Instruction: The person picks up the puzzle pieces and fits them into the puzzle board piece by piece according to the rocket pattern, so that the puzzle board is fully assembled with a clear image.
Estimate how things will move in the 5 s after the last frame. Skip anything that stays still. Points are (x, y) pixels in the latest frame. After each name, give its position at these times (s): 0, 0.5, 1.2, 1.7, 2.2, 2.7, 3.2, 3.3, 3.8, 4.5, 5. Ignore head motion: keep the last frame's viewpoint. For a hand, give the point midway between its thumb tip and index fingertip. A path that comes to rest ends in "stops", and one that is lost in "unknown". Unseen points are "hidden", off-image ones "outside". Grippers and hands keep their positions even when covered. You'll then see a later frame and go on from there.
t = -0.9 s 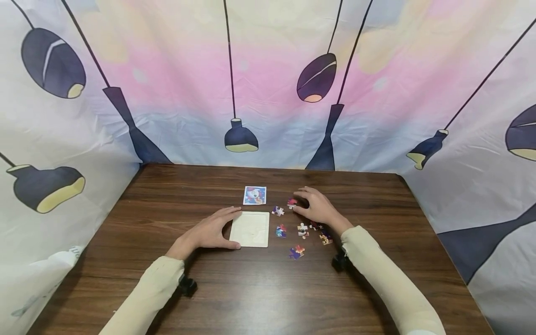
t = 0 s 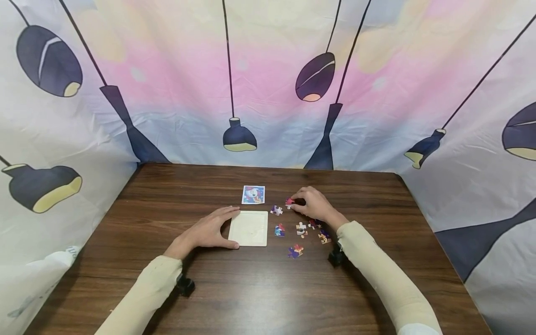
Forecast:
red and pink puzzle piece: (290, 203) (284, 202) (263, 207) (249, 214) (243, 216) stops
right hand: (283, 204) (278, 203) (257, 210) (243, 215) (238, 217) (238, 219) (234, 219) (235, 218) (250, 213) (296, 202) (304, 207)

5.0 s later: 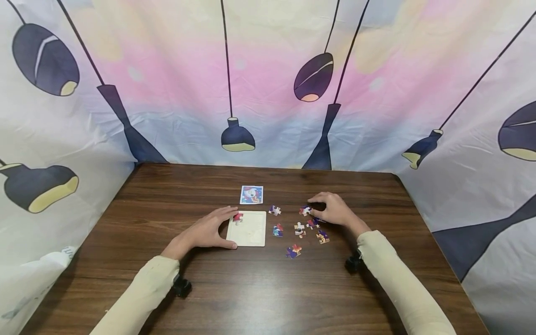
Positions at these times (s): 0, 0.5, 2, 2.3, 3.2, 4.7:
purple, white and red puzzle piece: (306, 210) (306, 211) (282, 208) (268, 213) (248, 217) (248, 218)
right hand: (302, 207) (301, 209) (276, 210) (263, 215) (243, 219) (242, 219)

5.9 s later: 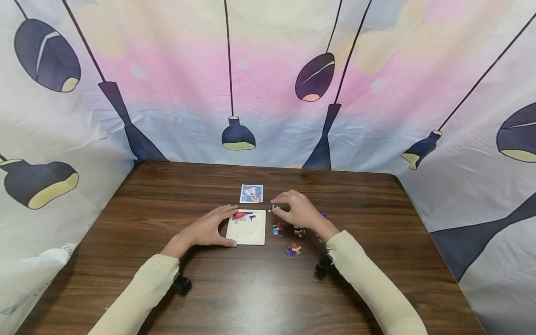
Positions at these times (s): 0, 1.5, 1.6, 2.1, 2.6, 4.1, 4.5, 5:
dark purple corner puzzle piece: hidden (319, 216) (319, 216) (320, 214) (322, 212) (298, 208) (282, 211) (268, 212)
right hand: (265, 207) (317, 214) (317, 215) (316, 214) (318, 211) (293, 209) (277, 211) (261, 214)

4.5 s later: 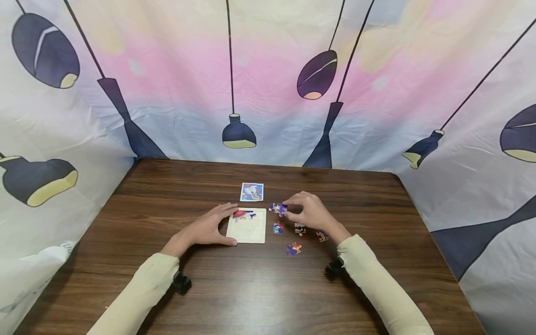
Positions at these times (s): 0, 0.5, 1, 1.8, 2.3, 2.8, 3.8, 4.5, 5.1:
dark purple corner puzzle piece: (282, 209) (268, 211) (260, 215) stops
right hand: (277, 210) (261, 212) (255, 216) (251, 217) (251, 217) (266, 204) (269, 209) (270, 209) (271, 205)

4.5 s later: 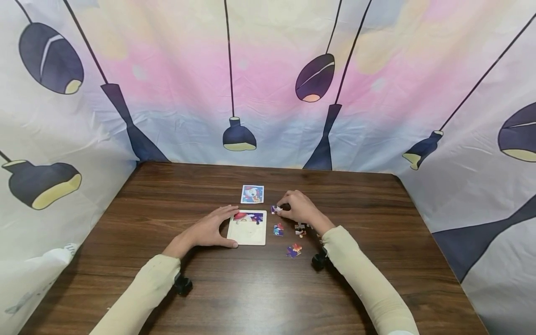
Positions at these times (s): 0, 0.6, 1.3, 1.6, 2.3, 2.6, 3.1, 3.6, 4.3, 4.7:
white and lavender puzzle piece: (276, 209) (277, 206) (263, 212) (256, 216) (239, 223) stops
right hand: (271, 211) (271, 207) (258, 214) (250, 217) (233, 225) (231, 226) (231, 227) (236, 222) (282, 218) (295, 224)

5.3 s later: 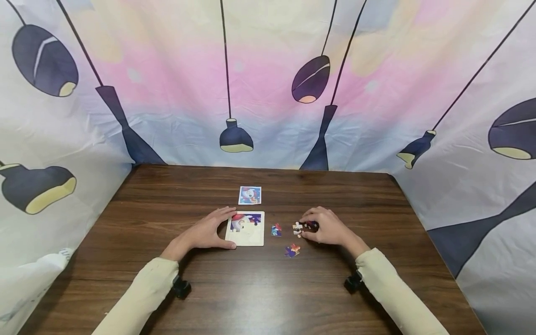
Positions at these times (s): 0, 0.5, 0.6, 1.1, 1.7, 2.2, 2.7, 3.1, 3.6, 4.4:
white puzzle piece with dark markings: (298, 228) (298, 228) (297, 228) (297, 225) (278, 220) (256, 221) (246, 225) stops
right hand: (294, 230) (293, 231) (293, 231) (292, 228) (273, 222) (251, 224) (241, 228) stops

